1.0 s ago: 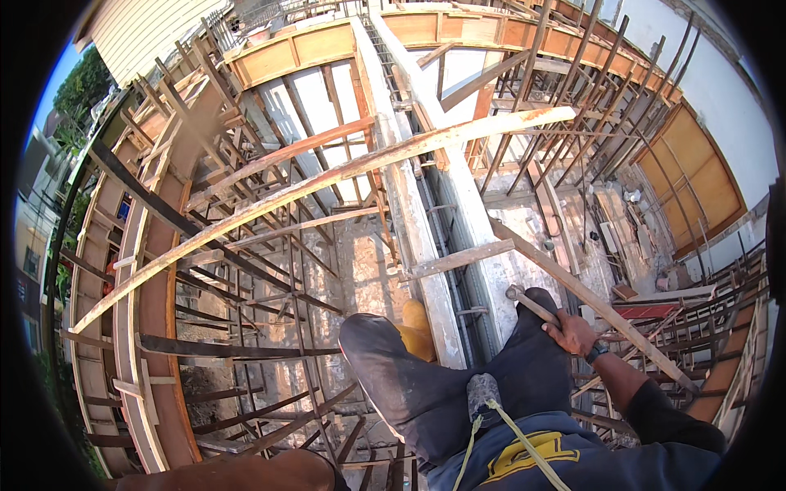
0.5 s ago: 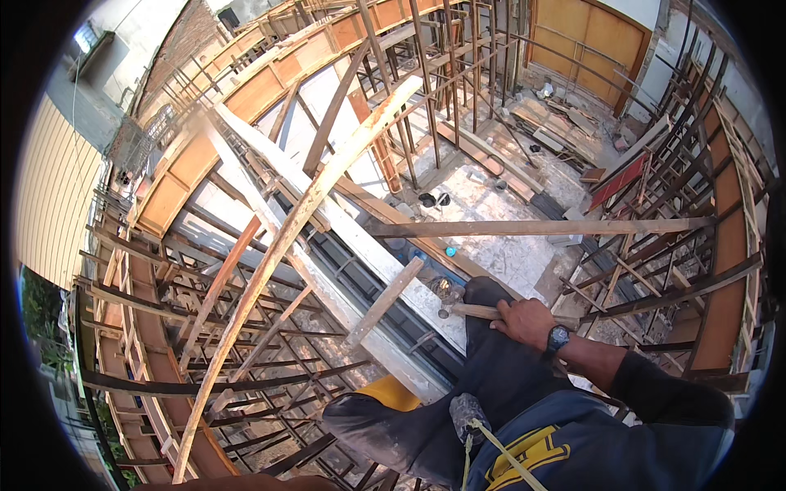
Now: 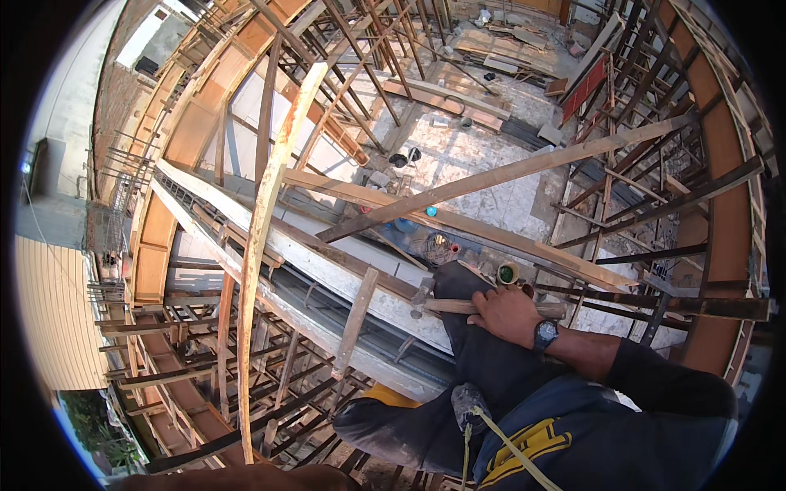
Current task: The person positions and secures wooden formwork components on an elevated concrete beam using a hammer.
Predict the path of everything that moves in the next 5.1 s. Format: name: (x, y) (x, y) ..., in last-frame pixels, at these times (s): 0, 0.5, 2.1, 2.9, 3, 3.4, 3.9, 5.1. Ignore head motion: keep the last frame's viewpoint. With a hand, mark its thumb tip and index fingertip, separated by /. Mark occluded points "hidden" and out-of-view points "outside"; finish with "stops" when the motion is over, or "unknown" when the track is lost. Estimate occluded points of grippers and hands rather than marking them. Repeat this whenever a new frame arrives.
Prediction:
hammer with wooden handle: (462, 307) (462, 297) (453, 273) (450, 271) (450, 271) (449, 269) (456, 273) (448, 281)
right hand: (469, 323)/(482, 306) (478, 314)/(493, 297) (469, 292)/(483, 271) (466, 260)/(478, 237) (466, 269)/(477, 245) (466, 282)/(478, 260) (469, 290)/(486, 272) (466, 304)/(476, 275)

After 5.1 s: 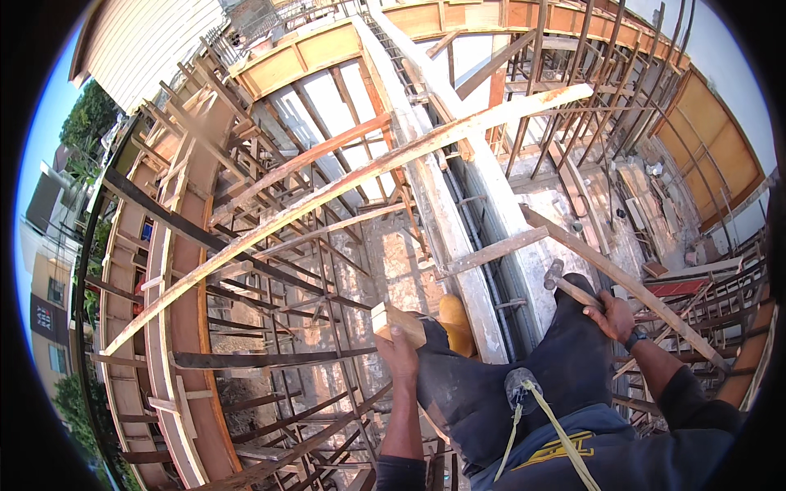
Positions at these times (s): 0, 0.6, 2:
hammer with wooden handle: (576, 292) (477, 205) (483, 213)
short wooden block: (399, 324) (407, 326) (555, 265)
left hand: (398, 324)/(396, 316) (410, 327)/(407, 322) (397, 276)/(395, 282)
right hand: (586, 313)/(600, 303) (494, 208)/(492, 195) (546, 261)/(552, 272)

